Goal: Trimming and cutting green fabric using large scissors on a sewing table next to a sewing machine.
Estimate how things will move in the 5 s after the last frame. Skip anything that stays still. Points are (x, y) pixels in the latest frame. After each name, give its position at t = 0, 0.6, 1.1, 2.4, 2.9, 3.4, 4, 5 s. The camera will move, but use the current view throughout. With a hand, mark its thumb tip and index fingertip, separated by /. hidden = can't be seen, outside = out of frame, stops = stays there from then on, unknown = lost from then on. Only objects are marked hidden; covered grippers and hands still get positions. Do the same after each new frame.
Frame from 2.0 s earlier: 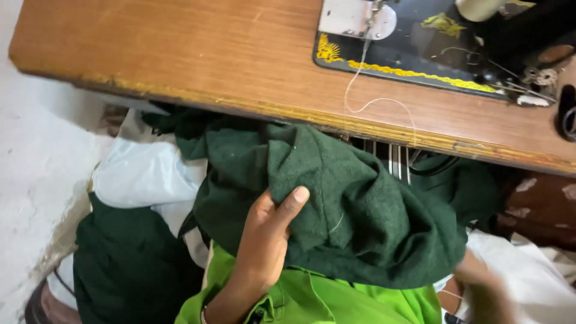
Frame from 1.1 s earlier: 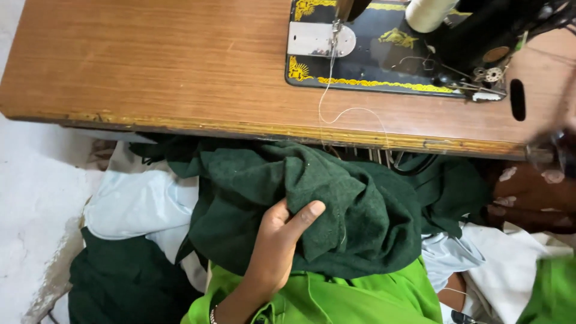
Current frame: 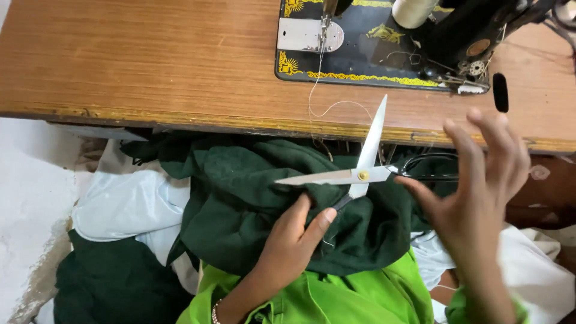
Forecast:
dark green fabric garment: (292, 205) (287, 198) (292, 199) (314, 194) (311, 195) (308, 194) (303, 193) (293, 191)
large black-handled scissors: (371, 176) (417, 149) (386, 242) (360, 250) (357, 251) (358, 247) (352, 239) (381, 173)
left hand: (329, 213)/(327, 195) (325, 201)/(327, 179) (321, 204)/(315, 189) (335, 203)/(333, 199) (333, 206)/(330, 210) (332, 212)/(329, 214) (326, 210)/(323, 209) (328, 205)/(329, 192)
right hand: (390, 190)/(418, 157) (417, 150)/(397, 158) (390, 246)/(356, 231) (356, 269)/(353, 256) (354, 268)/(350, 256) (352, 264)/(349, 263) (347, 254)/(350, 254) (357, 188)/(353, 188)

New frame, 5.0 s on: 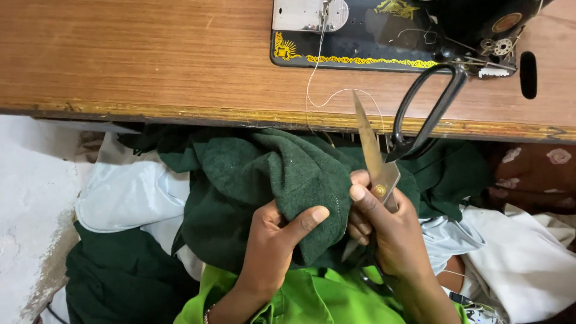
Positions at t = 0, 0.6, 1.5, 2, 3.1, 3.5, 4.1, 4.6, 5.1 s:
dark green fabric garment: (288, 193) (297, 197) (294, 195) (297, 194) (284, 193) (283, 190) (292, 194) (288, 197) (277, 200)
large black-handled scissors: (384, 180) (356, 263) (350, 260) (360, 214) (379, 159) (384, 192) (349, 245) (348, 233) (343, 193)
left hand: (325, 211)/(328, 194) (329, 217)/(326, 187) (319, 214)/(316, 209) (330, 224)/(326, 209) (338, 215)/(327, 190) (321, 202)/(327, 183) (328, 211)/(329, 205) (326, 214)/(330, 203) (287, 201)/(280, 177)
right hand: (358, 190)/(355, 189) (369, 266)/(353, 241) (351, 254)/(351, 256) (364, 225)/(356, 224) (348, 172)/(350, 175) (361, 200)/(354, 192) (357, 251)/(345, 238) (344, 245)/(340, 232) (328, 204)/(332, 183)

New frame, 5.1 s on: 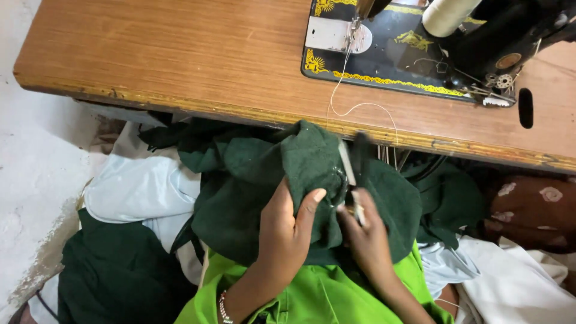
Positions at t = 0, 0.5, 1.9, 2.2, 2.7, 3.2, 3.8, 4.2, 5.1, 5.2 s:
dark green fabric garment: (304, 191) (304, 191) (317, 193) (317, 191) (313, 187) (317, 186) (317, 186) (320, 187) (304, 186) (324, 187)
large black-handled scissors: (356, 198) (377, 119) (343, 247) (346, 242) (345, 258) (335, 236) (332, 244) (333, 238) (472, 154) (532, 129)
left hand: (314, 192)/(307, 171) (336, 221)/(332, 191) (331, 220)/(327, 205) (320, 214)/(321, 204) (295, 195)/(288, 173) (294, 204)/(289, 185) (285, 205)/(283, 188) (294, 211)/(292, 193) (303, 253)/(318, 244) (340, 274)/(347, 238)
right hand: (342, 207)/(346, 189) (374, 123)/(376, 116) (358, 262)/(348, 241) (356, 251)/(345, 241) (343, 246)/(335, 248) (338, 220)/(333, 226) (323, 228)/(331, 237) (323, 224)/(335, 237) (417, 167)/(421, 166) (445, 144)/(444, 136)

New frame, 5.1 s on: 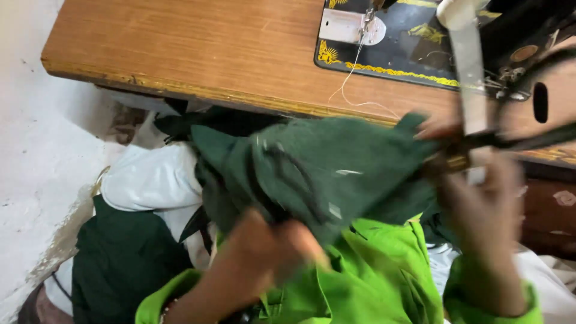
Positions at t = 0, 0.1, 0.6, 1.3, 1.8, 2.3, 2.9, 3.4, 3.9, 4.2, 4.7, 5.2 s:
dark green fabric garment: (311, 176) (330, 176) (321, 162) (329, 174) (330, 174) (325, 174) (328, 174) (327, 176) (326, 175) (326, 175) (322, 174) (326, 171)
large black-handled scissors: (475, 148) (533, 121) (402, 255) (373, 254) (369, 248) (412, 240) (361, 255) (364, 248) (388, 258) (371, 257) (369, 259) (398, 250)
left hand: (308, 237)/(323, 231) (344, 256)/(351, 224) (336, 199)/(332, 180) (337, 219)/(334, 192) (347, 227)/(349, 203) (330, 214)/(325, 175) (346, 228)/(341, 195) (347, 224)/(342, 200) (335, 212)/(329, 178) (345, 219)/(336, 185) (344, 223)/(338, 194) (330, 214)/(325, 188)
right hand: (421, 161)/(425, 161) (449, 136)/(448, 129) (401, 232)/(397, 213) (352, 240)/(358, 248) (351, 240)/(354, 247) (361, 230)/(364, 247) (353, 232)/(371, 256) (348, 233)/(365, 249) (362, 237)/(360, 254) (357, 237)/(359, 247) (352, 244)/(349, 243) (364, 223)/(358, 238)

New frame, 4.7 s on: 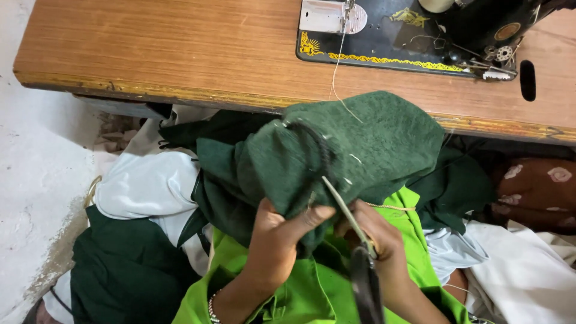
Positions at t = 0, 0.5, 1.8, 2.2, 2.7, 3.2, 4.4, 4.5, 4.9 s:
dark green fabric garment: (311, 162) (315, 159) (296, 183) (302, 185) (305, 186) stops
large black-handled scissors: (364, 245) (392, 234) (537, 188) (463, 267) (358, 242) (368, 247) (411, 229) (394, 240) (365, 253)
left hand: (335, 210)/(328, 181) (320, 203)/(315, 176) (318, 190)/(328, 178) (321, 200)/(329, 184) (320, 205)/(326, 184) (328, 210)/(325, 184) (332, 211)/(330, 184) (334, 212)/(331, 184) (340, 220)/(338, 190)
right hand: (346, 231)/(344, 230) (356, 209)/(351, 225) (465, 172)/(445, 177) (417, 280)/(393, 288) (359, 246)/(362, 237) (365, 250)/(358, 232) (364, 217)/(362, 239) (364, 227)/(366, 245) (365, 250)/(365, 245)

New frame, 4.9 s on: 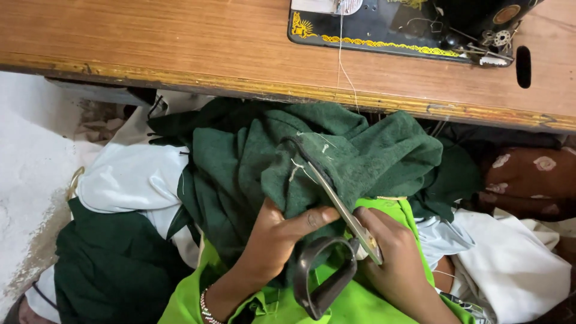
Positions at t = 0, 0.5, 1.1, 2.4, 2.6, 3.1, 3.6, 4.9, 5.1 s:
dark green fabric garment: (301, 178) (299, 178) (302, 176) (299, 174) (299, 178) (305, 174) (306, 167) (296, 165) (297, 165)
large black-handled scissors: (360, 243) (382, 229) (354, 239) (431, 235) (420, 194) (427, 147) (394, 146) (378, 122) (338, 135)
left hand: (336, 211)/(334, 180) (336, 211)/(333, 190) (314, 193)/(309, 166) (317, 189)/(317, 168) (318, 187)/(313, 161) (268, 131)/(259, 122) (328, 178)/(312, 164) (318, 176)/(328, 180) (323, 183)/(320, 193)
right hand: (360, 240)/(360, 235) (357, 230)/(353, 238) (349, 229)/(350, 230) (374, 207)/(362, 209) (381, 177)/(383, 172) (390, 158)/(384, 154) (368, 161)/(364, 162) (343, 132)/(342, 135) (332, 146)/(322, 142)

